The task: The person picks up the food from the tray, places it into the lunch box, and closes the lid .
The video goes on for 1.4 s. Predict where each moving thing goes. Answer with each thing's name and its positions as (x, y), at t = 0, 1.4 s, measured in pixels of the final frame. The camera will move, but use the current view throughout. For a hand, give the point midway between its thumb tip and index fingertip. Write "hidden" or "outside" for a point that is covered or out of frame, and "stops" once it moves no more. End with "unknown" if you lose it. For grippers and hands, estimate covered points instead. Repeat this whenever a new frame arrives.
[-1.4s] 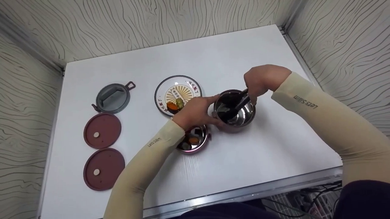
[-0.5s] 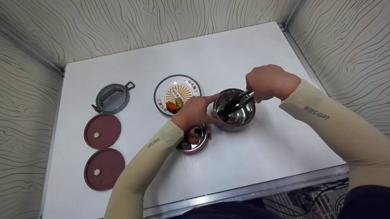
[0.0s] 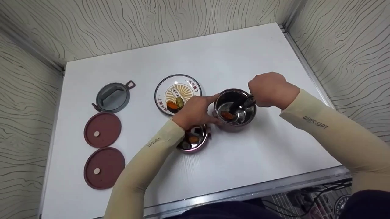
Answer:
black-tipped metal tongs: (245, 102) (256, 77)
deep maroon steel lunch box container: (235, 109) (224, 111)
red-orange roe sushi piece: (227, 115) (221, 121)
left hand: (227, 114) (215, 123)
right hand: (267, 103) (273, 86)

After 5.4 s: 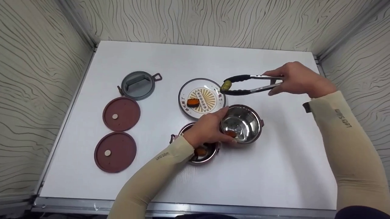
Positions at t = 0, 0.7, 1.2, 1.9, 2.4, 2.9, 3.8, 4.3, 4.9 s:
black-tipped metal tongs: (255, 85) (262, 109) (252, 116) (258, 115) (265, 85) (221, 91) (224, 92) (257, 89) (262, 114)
green-topped sushi piece: (226, 86) (238, 116) (228, 121) stops
orange roe sushi piece: (193, 102) (193, 102) (193, 102) (193, 102) (193, 102) (193, 102) (198, 96) (226, 96) (241, 125)
right hand: (270, 92) (282, 114) (267, 124) (276, 122) (280, 95) (237, 97) (239, 97) (275, 96) (284, 116)

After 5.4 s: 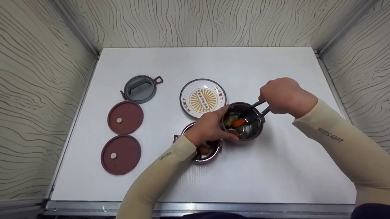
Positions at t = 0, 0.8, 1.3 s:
black-tipped metal tongs: (256, 111) (265, 110) (264, 77)
right hand: (274, 111) (286, 112) (280, 89)

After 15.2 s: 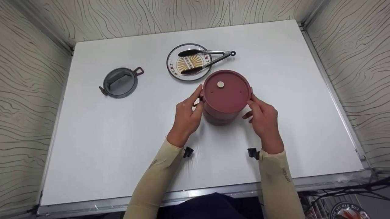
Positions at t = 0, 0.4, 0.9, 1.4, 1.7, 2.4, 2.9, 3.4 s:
gray transparent lid with handle: (120, 83) (120, 83) (120, 83) (120, 83) (120, 83) (120, 83) (123, 82) (139, 61)
left hand: (205, 97) (201, 101) (203, 102) (206, 100) (204, 103) (187, 95) (123, 87) (145, 68)
right hand: (255, 101) (252, 98) (253, 99) (251, 106) (249, 109) (255, 103) (266, 103) (264, 103)

